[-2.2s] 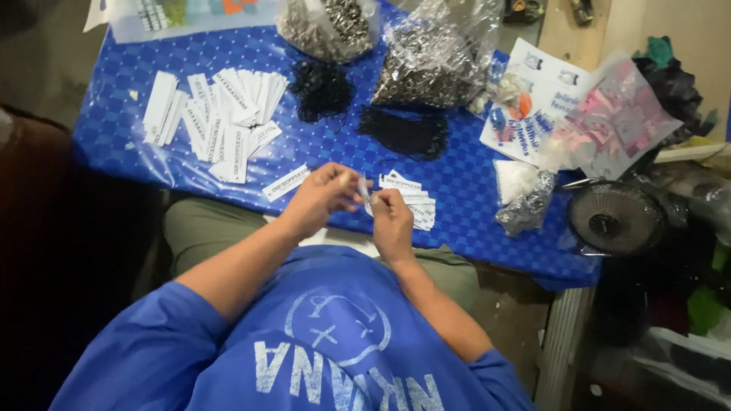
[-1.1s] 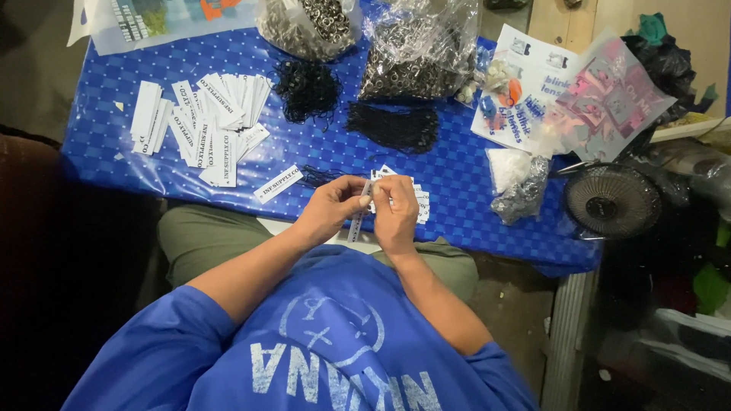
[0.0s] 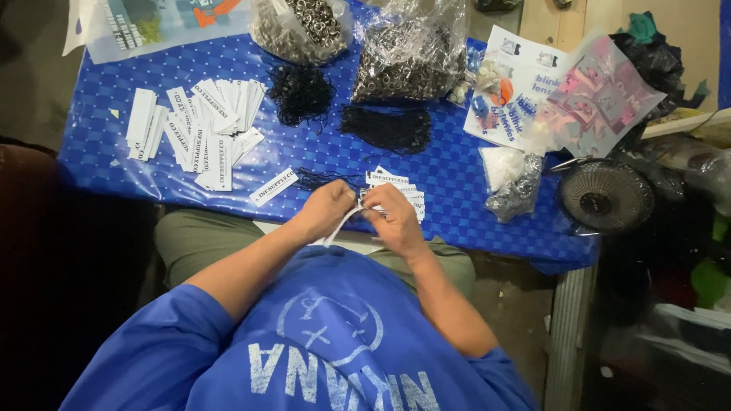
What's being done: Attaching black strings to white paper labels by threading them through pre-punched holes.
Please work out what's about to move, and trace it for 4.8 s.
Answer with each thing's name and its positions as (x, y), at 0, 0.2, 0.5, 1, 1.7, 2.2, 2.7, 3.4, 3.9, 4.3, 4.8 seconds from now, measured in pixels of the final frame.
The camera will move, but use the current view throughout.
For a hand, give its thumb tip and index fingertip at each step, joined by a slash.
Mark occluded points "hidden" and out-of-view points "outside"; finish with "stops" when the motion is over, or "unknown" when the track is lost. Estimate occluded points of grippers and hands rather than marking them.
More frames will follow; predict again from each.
white printed paper label: (346, 219) (383, 176) (406, 179) (405, 189) stops
white printed paper label: (273, 187) (273, 187) (273, 187) (273, 187) (274, 178) (272, 185) (272, 185) (272, 185) (272, 185) (272, 183) (278, 173)
thin black string: (359, 200) (359, 201) (356, 199) (350, 186) hidden hidden hidden hidden hidden hidden hidden
thin black string: hidden hidden hidden hidden (362, 147) (366, 170) (384, 196) (387, 207) (365, 220) (386, 215) (384, 212)
left hand: (353, 196)/(350, 205) (324, 180)/(331, 188) (317, 186)/(319, 197) (321, 164)/(317, 170) (282, 186)/(285, 178) (375, 181)/(373, 168) (338, 183)/(340, 184) (370, 216)/(379, 201) (369, 216)/(379, 195) (280, 196)/(262, 179) (270, 181)/(267, 178)
right hand: (359, 211)/(363, 207) (396, 199)/(400, 199) (409, 201)/(412, 197) (398, 197)/(394, 204) (365, 155)/(366, 154) (368, 163)/(369, 164) (431, 200)/(440, 195) (391, 223)/(396, 206) (365, 229)/(366, 226) (396, 210)/(396, 211) (392, 204)/(390, 210)

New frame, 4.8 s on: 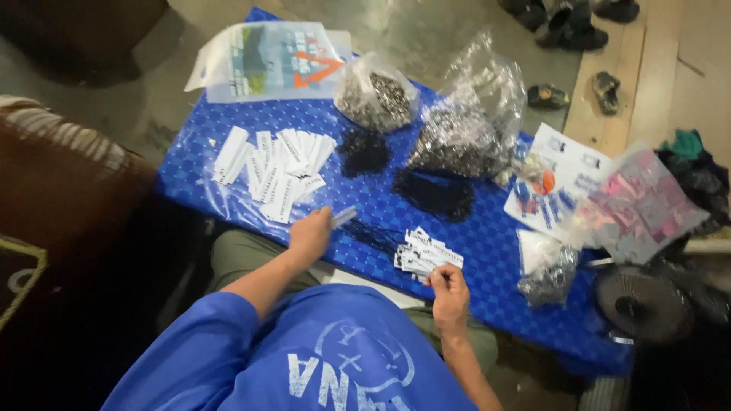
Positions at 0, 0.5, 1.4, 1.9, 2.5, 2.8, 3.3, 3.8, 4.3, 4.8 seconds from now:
white printed paper label: (337, 220) (407, 239) (409, 273) (399, 280) (400, 282) (398, 284) (438, 246) (454, 266) (446, 277) (435, 265)
thin black string: (426, 277) (418, 255) (424, 250) (418, 257) (414, 258) (413, 260) (403, 255) (389, 258) (385, 252) hidden
left hand: (326, 224)/(324, 221) (408, 240)/(415, 221) (421, 254)/(424, 248) (415, 253)/(410, 260) (411, 261)/(408, 266) (404, 257)/(401, 266) (368, 229)/(369, 238) (355, 238)/(356, 249) (354, 232)/(353, 243) (330, 220)/(329, 220)
right hand: (435, 271)/(432, 277) (422, 254)/(421, 257) (424, 250)/(427, 255) (419, 261)/(421, 265) (415, 264)/(418, 270) (415, 264)/(420, 261) (440, 266)/(442, 268) (436, 275)/(444, 278) (433, 278)/(434, 282) (442, 249)/(444, 243)

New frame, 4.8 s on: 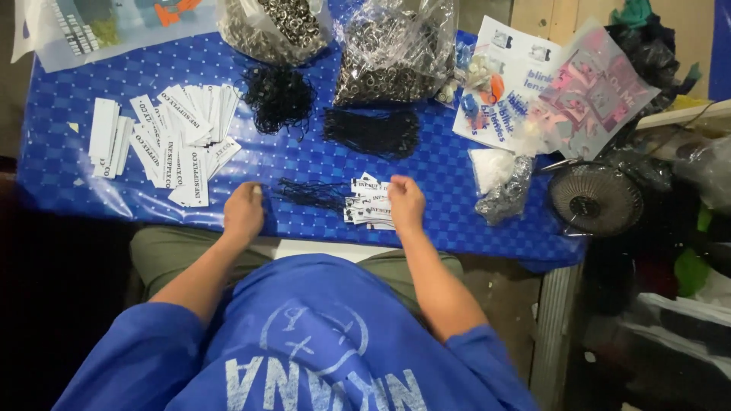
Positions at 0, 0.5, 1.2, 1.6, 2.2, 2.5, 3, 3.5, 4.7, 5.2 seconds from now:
white printed paper label: (198, 178) (198, 178) (198, 178) (198, 178) (198, 178) (198, 178) (198, 178) (178, 172) (289, 197) (333, 224)
thin black string: hidden (390, 160) (395, 161) (383, 166) (384, 170) (369, 196) (341, 213) (364, 219) (333, 220) (334, 216)
left hand: (255, 189)/(257, 187) (259, 190)/(261, 187) (271, 199)/(270, 194) (372, 184)/(377, 143) (342, 160)/(343, 158) (348, 206)/(350, 192) (318, 206)/(305, 189) (207, 192)/(187, 190) (265, 187)/(266, 193) (324, 215)/(323, 202)
right hand: (390, 188)/(391, 181) (393, 170)/(398, 165) (403, 165)/(405, 169) (385, 171)/(386, 165) (427, 185)/(427, 180) (380, 214)/(383, 197) (355, 216)/(353, 216) (370, 214)/(370, 215) (330, 223)/(332, 223) (333, 218)/(337, 221)

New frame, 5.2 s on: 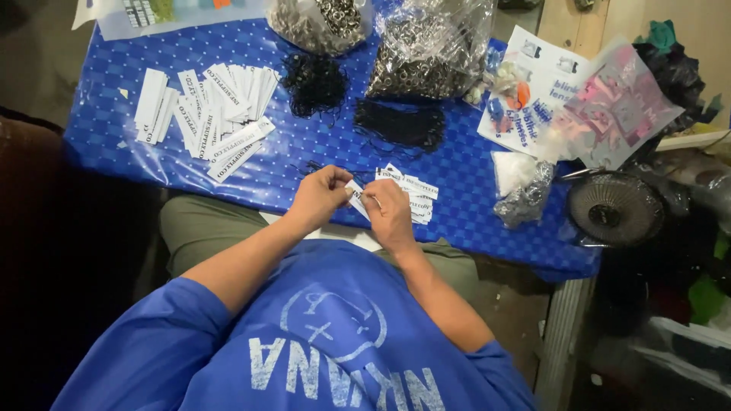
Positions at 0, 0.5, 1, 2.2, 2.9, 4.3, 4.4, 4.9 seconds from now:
white printed paper label: (360, 200) (360, 197) (363, 198) (366, 199) (404, 195) stops
thin black string: (361, 192) (361, 191) (362, 194) (363, 197) (342, 178) hidden hidden hidden
left hand: (350, 192)/(350, 181) (355, 192)/(359, 191) (356, 194)/(365, 190) (362, 190)/(366, 196) (304, 163)/(300, 169) (330, 175)/(332, 153) (360, 178)/(366, 141) (357, 151)/(356, 149)
right hand: (360, 194)/(363, 197) (364, 195)/(365, 199) (366, 193)/(366, 201) (367, 203)/(371, 196) (410, 202)/(410, 193) (411, 167)/(417, 170) (401, 169)/(407, 168) (439, 174)/(441, 169)

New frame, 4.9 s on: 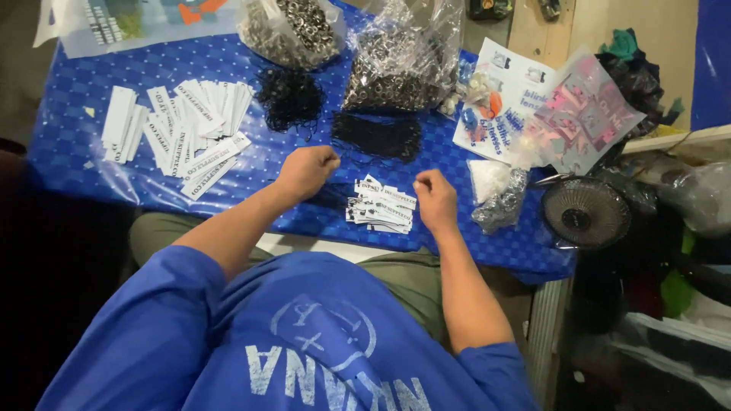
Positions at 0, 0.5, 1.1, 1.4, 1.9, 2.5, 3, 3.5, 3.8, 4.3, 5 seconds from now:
white printed paper label: (184, 150) (184, 150) (184, 150) (184, 150) (181, 145) (190, 148) (271, 160) (343, 219) (335, 192) (338, 214) (332, 216)
thin black string: (378, 171) (359, 209) (338, 212) (339, 212) (356, 220) (349, 221) (348, 218) (350, 213) (379, 201) (347, 203) (331, 207)
left hand: (336, 165)/(335, 162) (339, 209)/(328, 210) (341, 208)/(333, 219) (333, 206)/(320, 213) (201, 172)/(182, 170) (196, 168)/(189, 173) (254, 173)/(256, 156) (328, 214)/(333, 200) (326, 213)/(319, 205) (340, 240)/(339, 237) (331, 214)/(334, 207)
right hand: (418, 184)/(419, 180) (376, 215)/(372, 206) (334, 221)/(335, 213) (342, 216)/(341, 218) (359, 214)/(360, 219) (351, 213)/(352, 219) (350, 215)/(350, 218) (353, 214)/(352, 220) (381, 202)/(379, 208) (348, 200)/(350, 202) (333, 205)/(338, 213)

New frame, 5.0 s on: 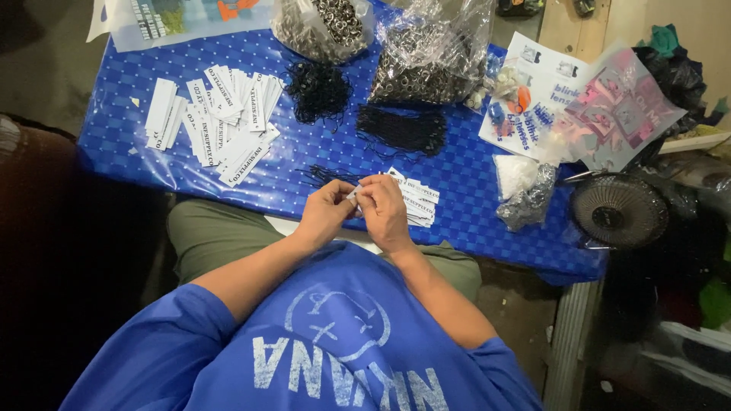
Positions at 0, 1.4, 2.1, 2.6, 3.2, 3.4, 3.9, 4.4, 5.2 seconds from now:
white printed paper label: (356, 200) (358, 211) (350, 212) (392, 197) (418, 181) (409, 181) stops
thin black string: (355, 192) (355, 206) (345, 199) (350, 181) (352, 172) (344, 173) hidden hidden hidden
left hand: (355, 199)/(358, 193) (360, 204)/(359, 209) (349, 191)/(343, 194) (307, 136)/(323, 154) (315, 154)/(309, 159) (308, 161)/(301, 163) (321, 166)/(328, 142) (316, 185)/(315, 158) (400, 159)/(399, 156)
right hand: (357, 189)/(362, 197) (358, 209)/(362, 209) (345, 226)/(351, 200) (371, 203)/(378, 191) (415, 187)/(424, 183) (412, 190)/(419, 183) (418, 190)/(421, 176) (417, 172)/(418, 162) (422, 150)/(426, 151)

